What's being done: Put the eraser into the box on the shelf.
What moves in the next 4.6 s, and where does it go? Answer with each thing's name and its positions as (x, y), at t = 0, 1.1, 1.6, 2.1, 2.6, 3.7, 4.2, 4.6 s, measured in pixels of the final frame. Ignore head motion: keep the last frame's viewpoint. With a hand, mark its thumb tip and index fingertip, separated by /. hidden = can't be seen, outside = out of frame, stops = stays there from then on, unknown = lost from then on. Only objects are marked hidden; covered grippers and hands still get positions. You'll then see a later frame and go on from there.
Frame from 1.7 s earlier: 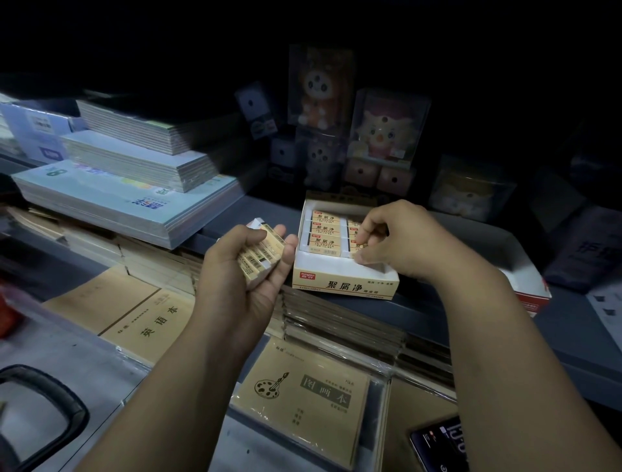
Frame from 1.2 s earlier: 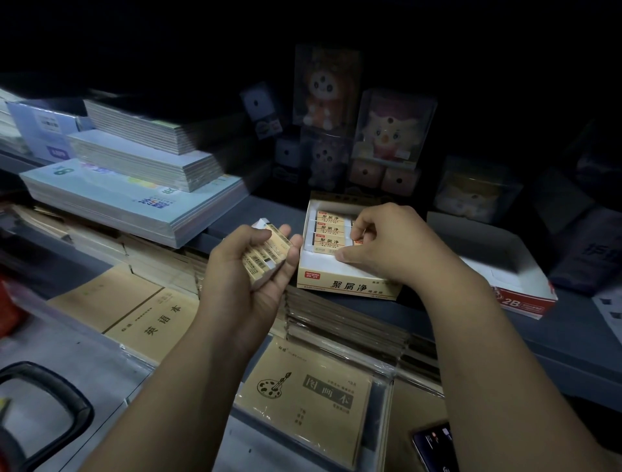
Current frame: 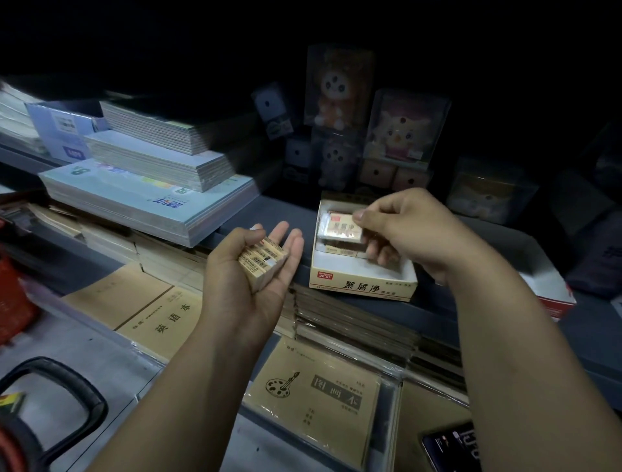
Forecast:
yellow-sleeved eraser: (343, 228) (338, 256) (334, 254) stops
yellow-sleeved eraser: hidden hidden (277, 238) (267, 230) (343, 223) (374, 259) stops
left hand: (273, 234)/(273, 222) (252, 213)/(266, 223) (251, 217)/(273, 223) (249, 216)/(282, 218) (225, 217)/(258, 233) (257, 237)/(262, 227) (268, 228)/(265, 223) (274, 232)/(271, 222)
right hand: (357, 216)/(359, 237) (337, 272)/(339, 249) (319, 250)/(324, 244) (279, 243)/(279, 237) (364, 215)/(357, 214) (368, 273)/(369, 261) (339, 269)/(350, 254) (352, 270)/(355, 254)

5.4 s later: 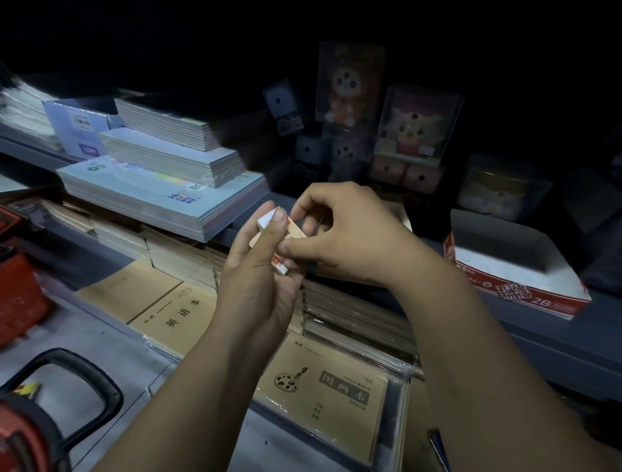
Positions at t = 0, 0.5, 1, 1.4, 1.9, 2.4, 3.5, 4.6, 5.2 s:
bunch of yellow-sleeved erasers: (277, 243) (285, 248) (290, 251) (293, 252) (292, 251) (276, 248) (273, 243) (274, 255) (281, 253)
yellow-sleeved eraser: (282, 225) (336, 219) (358, 257) (353, 260) (351, 260) hidden hidden (356, 268) (356, 268)
yellow-sleeved eraser: hidden hidden hidden hidden hidden (293, 226) (298, 228) (363, 232) (387, 261)
left hand: (285, 217)/(281, 206) (291, 241)/(286, 212) (298, 244)/(296, 214) (297, 244)/(298, 216) (298, 244)/(296, 216) (295, 231)/(280, 204) (285, 216)/(285, 201) (274, 242)/(279, 219) (284, 247)/(279, 218)
right hand: (279, 248)/(293, 226) (346, 221)/(345, 225) (362, 259)/(356, 257) (353, 262)/(344, 255) (372, 247)/(342, 260) (290, 244)/(298, 227) (293, 252)/(289, 227) (372, 232)/(362, 235) (394, 264)/(383, 260)

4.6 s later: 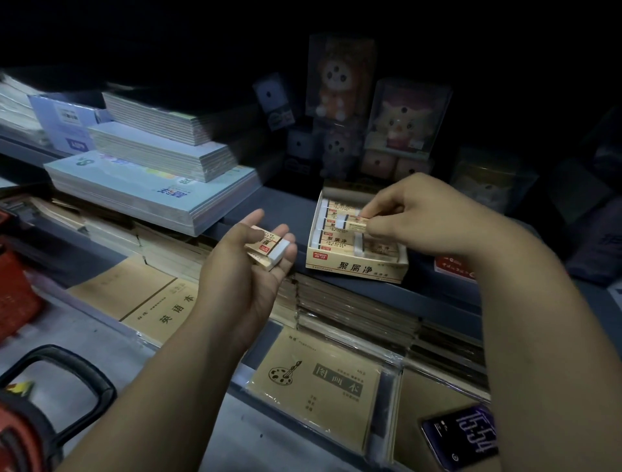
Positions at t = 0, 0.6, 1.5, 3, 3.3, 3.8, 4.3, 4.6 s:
yellow cardboard eraser display box: (358, 238) (358, 238) (358, 238) (361, 250) stops
bunch of yellow-sleeved erasers: (265, 248) (272, 247) (264, 235) hidden hidden hidden hidden hidden
yellow-sleeved eraser: (353, 225) (377, 253) (385, 282) stops
yellow-sleeved eraser: hidden hidden (264, 225) (353, 222) (345, 218) (335, 215) stops
yellow-sleeved eraser: hidden hidden (275, 244) (283, 260) (276, 261) (279, 238) (294, 216) (310, 208)
left hand: (264, 235)/(269, 213) (275, 241)/(270, 212) (275, 229)/(248, 205) (309, 261)/(321, 268) (308, 259)/(310, 270) (273, 229)/(283, 223) (291, 211)/(293, 204) (298, 209)/(303, 206)
right hand: (361, 225)/(352, 227) (383, 256)/(372, 252) (362, 230)/(341, 231) (368, 214)/(371, 206) (355, 225)/(362, 205) (338, 218)/(351, 217) (345, 212)/(345, 206) (326, 204)/(323, 201)

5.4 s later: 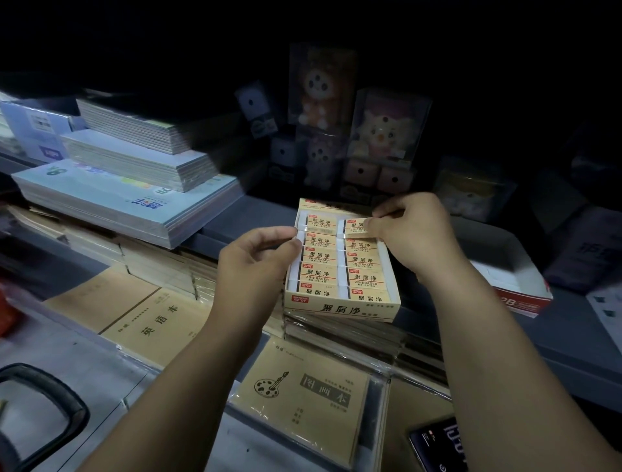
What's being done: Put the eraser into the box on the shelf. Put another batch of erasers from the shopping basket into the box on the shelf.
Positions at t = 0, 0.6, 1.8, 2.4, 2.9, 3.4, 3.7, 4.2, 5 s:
yellow cardboard eraser display box: (342, 262) (343, 261) (332, 274) (313, 323) hidden hidden hidden hidden hidden
left hand: (297, 242)/(298, 233) (297, 243)/(299, 233) (240, 278)/(230, 228) outside outside outside outside outside outside
right hand: (368, 219)/(370, 217) (363, 229)/(367, 227) (310, 241)/(311, 199) outside outside outside outside outside outside

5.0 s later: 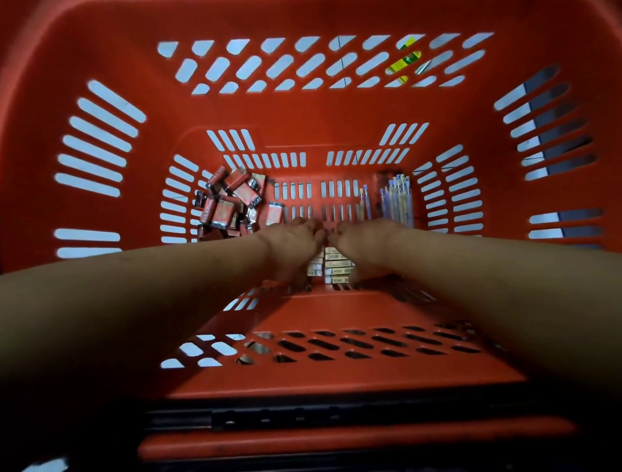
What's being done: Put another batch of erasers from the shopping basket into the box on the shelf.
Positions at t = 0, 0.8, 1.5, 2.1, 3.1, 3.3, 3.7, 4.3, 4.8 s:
stack of yellow-sleeved erasers: (326, 266) (322, 260) (320, 169) hidden hidden hidden hidden hidden hidden
left hand: (305, 271)/(322, 230) (300, 256)/(317, 230) (309, 182)/(292, 188) unknown
right hand: (350, 284)/(331, 241) (341, 260)/(332, 235) (345, 186)/(367, 183) unknown

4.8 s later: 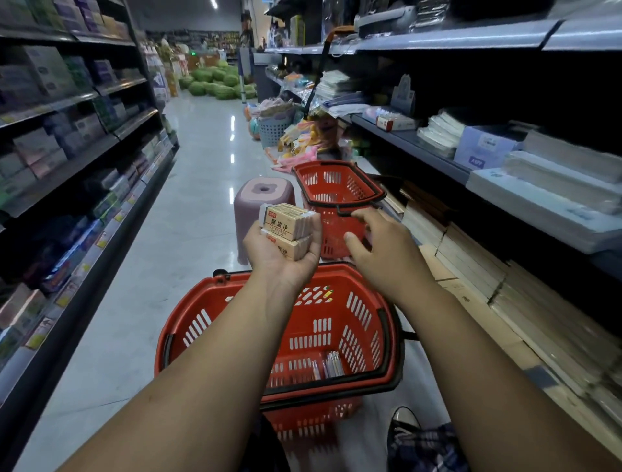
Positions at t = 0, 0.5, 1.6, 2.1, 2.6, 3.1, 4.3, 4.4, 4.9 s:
stack of yellow-sleeved erasers: (287, 231) (428, 214) outside outside outside outside outside outside outside
left hand: (277, 216)/(296, 207) (417, 194)/(447, 188) outside outside outside outside outside outside outside
right hand: (348, 231)/(351, 212) (500, 240)/(511, 217) outside outside outside outside outside outside outside

